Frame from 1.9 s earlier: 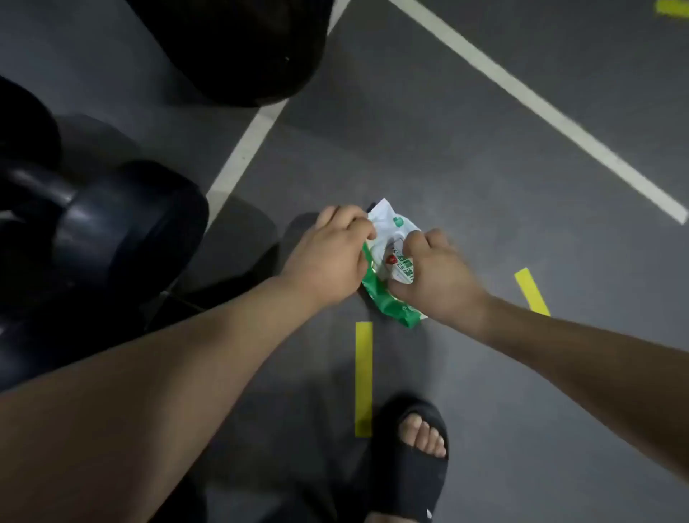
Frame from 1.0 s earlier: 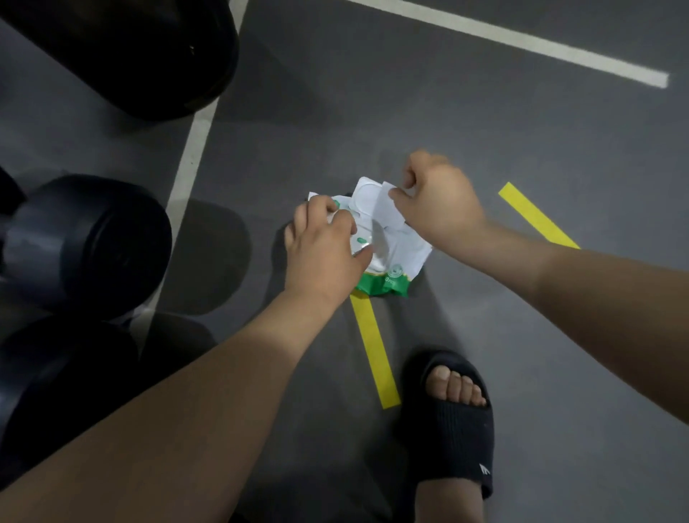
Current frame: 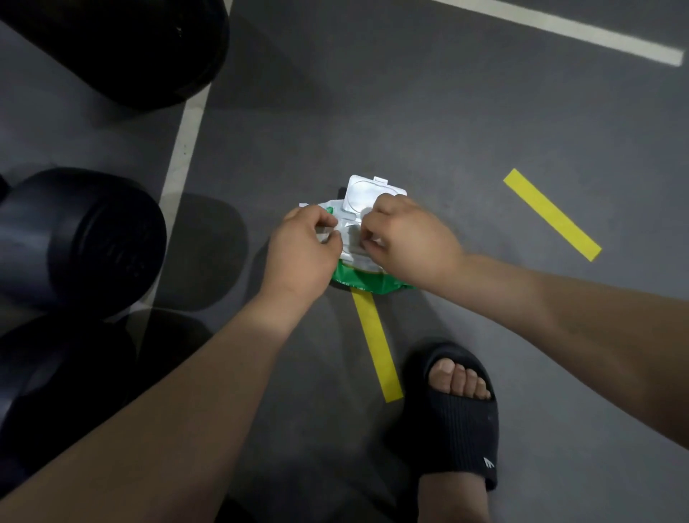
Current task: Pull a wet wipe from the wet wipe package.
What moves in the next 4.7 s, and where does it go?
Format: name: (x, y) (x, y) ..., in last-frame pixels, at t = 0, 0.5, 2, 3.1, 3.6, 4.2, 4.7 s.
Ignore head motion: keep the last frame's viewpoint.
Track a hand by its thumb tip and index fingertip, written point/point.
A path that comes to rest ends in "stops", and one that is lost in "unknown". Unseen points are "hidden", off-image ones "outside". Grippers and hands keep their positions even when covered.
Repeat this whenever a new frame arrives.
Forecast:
green and white wet wipe package: (357, 248) (356, 249) (367, 252) (380, 239) (369, 241) (364, 223) (373, 230)
white wet wipe: hidden (352, 239) (364, 219) (384, 129) (271, 210) (276, 232) outside
left hand: (331, 235)/(332, 225) (329, 236)/(344, 225) (331, 240)/(345, 229) (332, 210)/(323, 170) (260, 194)/(268, 212) (271, 237)/(262, 251) unknown
right hand: (366, 233)/(377, 239) (368, 247)/(377, 248) (370, 194)/(375, 202) (420, 80)/(414, 88) (376, 188)/(385, 210) (384, 222)/(373, 206) outside

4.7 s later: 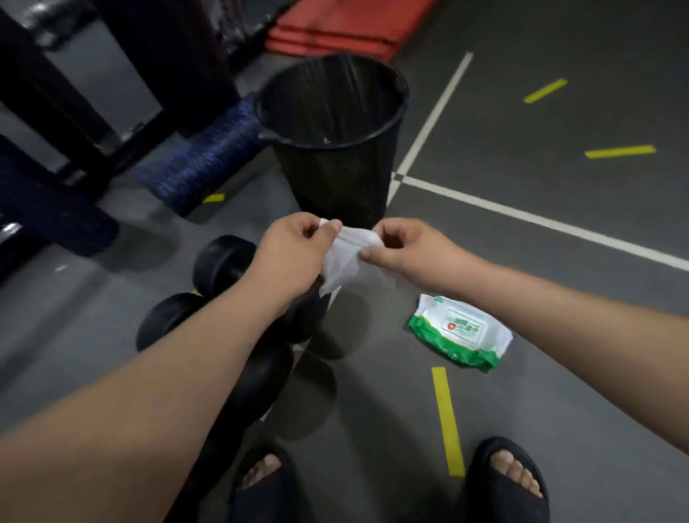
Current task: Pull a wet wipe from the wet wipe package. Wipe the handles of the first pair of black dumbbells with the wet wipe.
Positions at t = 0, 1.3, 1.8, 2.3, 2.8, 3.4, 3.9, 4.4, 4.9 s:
white wet wipe: (349, 254) (217, 312) (253, 298) (241, 276) (250, 267) (251, 275) (253, 276) (255, 278) (255, 285)
left hand: (338, 221)/(335, 236) (201, 314)/(197, 302) (240, 299)/(240, 283) (240, 286)/(242, 278) (206, 275)/(192, 255) stops
right hand: (358, 255)/(372, 257) (201, 291)/(233, 307) (255, 292)/(253, 290) (234, 273)/(240, 274) (249, 268)/(247, 264) (251, 272)/(247, 276) (242, 270)/(244, 275) (251, 272)/(245, 277) (261, 281)/(254, 285)

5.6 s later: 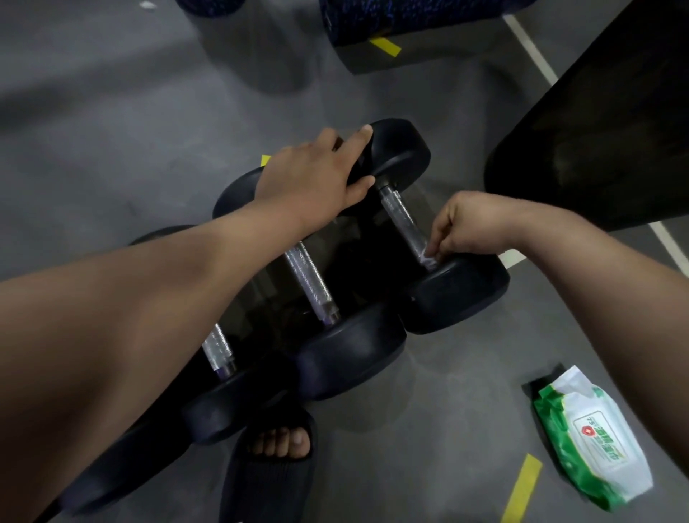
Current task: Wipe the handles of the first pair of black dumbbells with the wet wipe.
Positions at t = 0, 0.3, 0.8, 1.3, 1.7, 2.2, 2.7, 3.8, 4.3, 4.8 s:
white wet wipe: (427, 260) (408, 231) (412, 213) (411, 211) (442, 221) (431, 239) (406, 224) (406, 242) (416, 239) (426, 237)
black dumbbell with chrome handle: (407, 225) (407, 225) (407, 225) (407, 225) (407, 225) (407, 225) (418, 234) (412, 225) stops
left hand: (369, 171)/(362, 120) (369, 172)/(362, 120) (371, 172)/(364, 119) (372, 172)/(365, 120) (386, 194)/(386, 160) (415, 228)/(421, 227) (399, 231)/(409, 216) (405, 245)/(417, 240) (409, 230)/(408, 232) (406, 248)/(428, 241)
right hand: (440, 256)/(427, 256) (419, 229)/(408, 226) (422, 212)/(411, 207) (410, 203)/(402, 199) (438, 224)/(446, 212) (479, 235)/(473, 230) (474, 243)/(458, 255) (471, 244)/(456, 254) (484, 258)/(484, 249) (463, 267)/(489, 250)

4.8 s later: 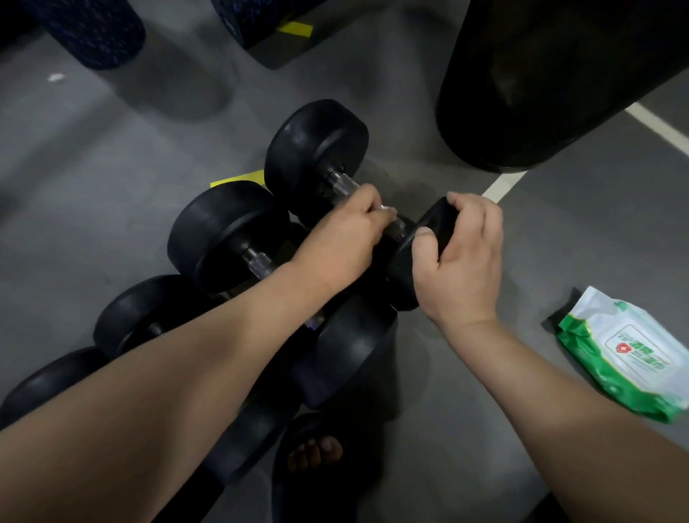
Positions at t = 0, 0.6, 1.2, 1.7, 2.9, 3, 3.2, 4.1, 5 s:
white wet wipe: (385, 209) hidden hidden hidden hidden (369, 190) (351, 182) (362, 187) (411, 210)
black dumbbell with chrome handle: (366, 203) (366, 203) (364, 201) (372, 208) (375, 208) (374, 207) (370, 205) (376, 200) (383, 185)
left hand: (368, 227)/(389, 212) (393, 215)/(382, 217) (381, 234)/(392, 225) (337, 197)/(355, 191) (351, 192)/(359, 188) (345, 206)/(351, 189) (322, 208)/(331, 179) (339, 203)/(354, 183) (398, 219)/(402, 208)
right hand: (425, 229)/(450, 201) (426, 231)/(447, 205) (427, 230)/(447, 204) (426, 230)/(446, 205) (427, 231)/(446, 206) (428, 231)/(447, 206) (427, 231)/(446, 206) (452, 208)/(454, 193) (456, 183)/(477, 169)

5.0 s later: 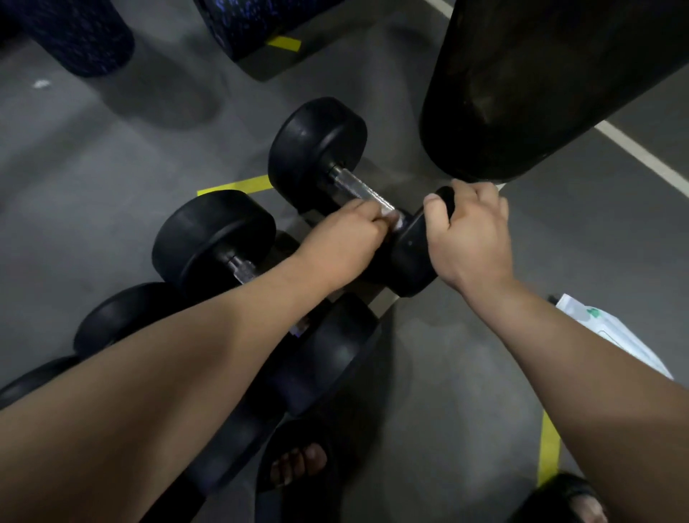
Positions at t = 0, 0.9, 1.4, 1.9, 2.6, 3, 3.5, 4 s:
white wet wipe: (394, 220) (360, 179) (357, 174) (355, 182) (377, 199) (390, 210) (386, 208) (382, 206)
left hand: (381, 228)/(385, 218) (338, 189)/(345, 166) (333, 189)/(340, 156) (333, 196)/(351, 161) (342, 197)/(366, 183) (365, 218)/(391, 204) (350, 193)/(374, 179) (366, 203)/(397, 178)
right hand: (435, 195)/(456, 182) (447, 185)/(457, 173) (440, 190)/(455, 176) (438, 191)/(455, 177) (433, 194)/(453, 178) (433, 197)/(451, 181) (433, 197)/(450, 181) (463, 168)/(454, 170)

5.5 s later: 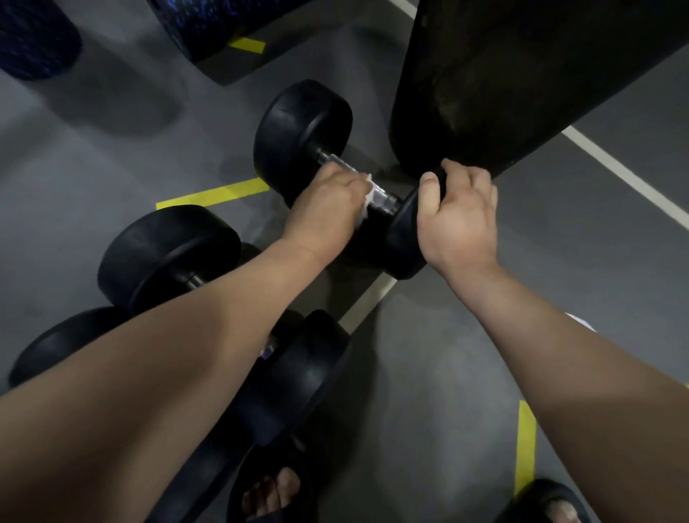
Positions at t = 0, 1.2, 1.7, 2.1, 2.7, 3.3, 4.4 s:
white wet wipe: (368, 195) (382, 199) (370, 198) (348, 168) hidden hidden hidden
left hand: (354, 201)/(361, 189) (367, 208)/(384, 193) (361, 199)/(369, 194) (327, 186)/(343, 160) (330, 225)/(341, 158) (344, 233)/(369, 171) (336, 228)/(362, 166)

